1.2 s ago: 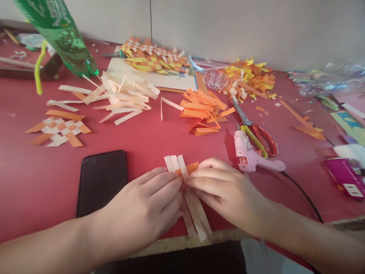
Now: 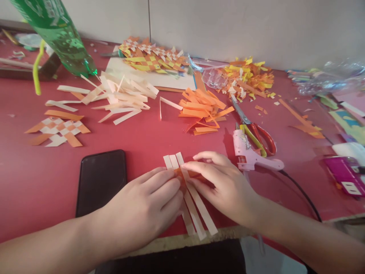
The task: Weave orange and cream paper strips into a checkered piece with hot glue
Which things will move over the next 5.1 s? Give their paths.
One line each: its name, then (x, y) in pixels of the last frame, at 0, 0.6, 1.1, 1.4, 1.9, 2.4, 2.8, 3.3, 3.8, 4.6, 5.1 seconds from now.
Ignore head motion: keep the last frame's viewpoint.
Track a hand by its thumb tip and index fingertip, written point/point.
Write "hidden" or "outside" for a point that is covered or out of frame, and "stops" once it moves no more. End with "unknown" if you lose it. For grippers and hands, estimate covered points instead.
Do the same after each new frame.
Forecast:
pink hot glue gun: (247, 153) (247, 153) (247, 153) (247, 153) (247, 153) (247, 153) (247, 153) (250, 152) (238, 182) (228, 173) (225, 166)
left hand: (182, 202)/(179, 197) (181, 203)/(182, 194) (178, 199)/(178, 196) (175, 197)/(177, 193) (176, 200)/(179, 193) (179, 207)/(180, 191) (180, 210)/(184, 188) (179, 206)/(183, 189) (177, 206)/(182, 187) (178, 203)/(183, 187) (177, 206)/(181, 187)
right hand: (195, 173)/(184, 167) (195, 176)/(184, 169) (196, 179)/(184, 168) (196, 181)/(184, 166) (196, 181)/(185, 165) (199, 191)/(188, 164) (274, 171)/(265, 151) (260, 161)/(253, 147) (244, 182)/(232, 187) (243, 180)/(255, 180) (239, 168)/(237, 180)

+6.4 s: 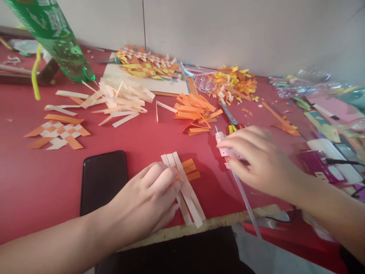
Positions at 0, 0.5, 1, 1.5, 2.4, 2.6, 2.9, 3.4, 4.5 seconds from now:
left hand: (175, 199)/(178, 184) (177, 197)/(179, 184) (178, 198)/(174, 189) (176, 197)/(169, 194) (175, 196)/(180, 186) (175, 197)/(179, 186) (176, 198)/(180, 184) (176, 201)/(182, 186) (169, 188)/(182, 175)
right hand: (233, 152)/(221, 149) (198, 181)/(175, 165) (191, 176)/(180, 174) (184, 171)/(181, 167) (190, 164)/(193, 164) (190, 163)/(192, 164) (191, 163)/(192, 163) (191, 163)/(193, 167) (196, 177)/(188, 173)

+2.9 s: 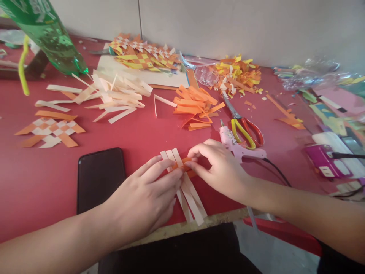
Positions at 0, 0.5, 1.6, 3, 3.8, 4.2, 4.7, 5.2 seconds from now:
orange and cream woven paper strips: (182, 175) (182, 175) (183, 175) (169, 148) (184, 164) (185, 168) (187, 159) (186, 156)
left hand: (176, 196)/(180, 182) (176, 199)/(183, 183) (169, 186)/(182, 172) (162, 157)/(156, 154) (189, 164)/(188, 166) (189, 167)/(185, 173) (181, 169)/(181, 169) (179, 160)/(179, 158)
right hand: (191, 159)/(192, 160) (191, 160)/(193, 163) (197, 174)/(188, 170) (192, 146)/(203, 143) (195, 157)/(199, 161) (195, 157)/(196, 164) (200, 158)/(202, 167) (204, 154)/(208, 159)

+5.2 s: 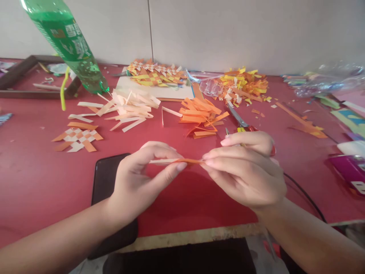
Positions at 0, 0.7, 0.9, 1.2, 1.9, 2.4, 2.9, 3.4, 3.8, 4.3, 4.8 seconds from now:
orange and cream woven paper strips: (188, 161) (185, 154) (188, 159) (186, 160) (187, 163) (187, 166) (187, 170) (188, 177) (184, 175) (182, 172) (185, 163)
left hand: (182, 165)/(181, 163) (178, 151)/(170, 148) (184, 158)/(177, 149) (183, 155)/(181, 159) (184, 158)/(179, 150) (187, 164)/(180, 156) (189, 173)/(184, 161) (186, 173)/(186, 165) (182, 158)/(181, 163) (183, 156)/(176, 144) (177, 152)/(173, 145)
right hand: (206, 160)/(208, 165) (207, 168)/(206, 144) (190, 167)/(197, 152) (187, 169)/(192, 152) (188, 166)/(188, 158) (195, 159)/(190, 159) (193, 161)/(193, 165) (194, 163)/(194, 168) (194, 169)/(194, 147) (197, 161)/(197, 141) (184, 172)/(186, 160)

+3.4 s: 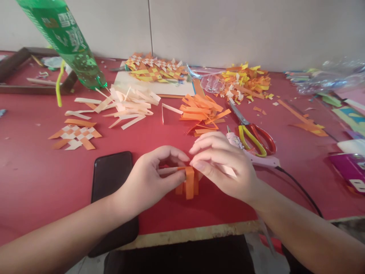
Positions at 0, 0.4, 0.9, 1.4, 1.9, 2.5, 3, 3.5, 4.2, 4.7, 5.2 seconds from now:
orange and cream woven paper strips: (189, 176) (185, 174) (183, 171) (185, 161) (183, 163) (189, 163) (194, 169) (190, 168) stops
pink hot glue gun: (252, 157) (252, 157) (252, 157) (252, 157) (252, 157) (252, 157) (268, 151) (239, 180) (229, 179) (230, 177) (230, 175)
left hand: (187, 172)/(187, 163) (183, 156)/(182, 162) (184, 154)/(176, 142) (177, 151)/(173, 143) (168, 177)/(173, 178) (184, 209)/(189, 193) (181, 220)/(189, 197) (181, 227)/(190, 196) (178, 222)/(191, 189) (177, 219)/(191, 187) (176, 220)/(190, 188)
right hand: (196, 161)/(195, 167) (195, 167)/(196, 145) (198, 160)/(199, 139) (185, 171)/(187, 158) (187, 167)/(184, 166) (271, 165)/(258, 147) (277, 163)/(265, 146) (245, 189)/(247, 194) (240, 184)/(254, 188) unknown

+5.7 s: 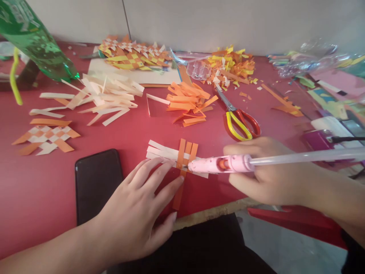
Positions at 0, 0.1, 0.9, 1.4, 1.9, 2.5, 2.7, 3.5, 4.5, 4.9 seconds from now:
orange and cream woven paper strips: (181, 159) (181, 159) (181, 159) (181, 159) (181, 159) (177, 159) (176, 158) (170, 157) (175, 160) (178, 162)
pink hot glue gun: (221, 164) (222, 165) (227, 165) (229, 165) (222, 166) (234, 140) (228, 138) (226, 136) stops
left hand: (171, 209)/(182, 178) (171, 209)/(182, 179) (171, 207)/(183, 178) (170, 208)/(182, 178) (170, 208)/(181, 179) (166, 198)/(172, 178) (174, 211)/(183, 194) (164, 192)/(158, 191) (173, 199)/(170, 170) (179, 208)/(170, 170)
right hand: (235, 168)/(252, 170) (235, 169)/(253, 172) (240, 170)/(258, 174) (243, 169)/(262, 173) (233, 164)/(253, 173) (255, 143)/(236, 134) (252, 141)/(232, 132) (151, 147)/(150, 138) (173, 155)/(165, 159) (176, 154)/(167, 158)

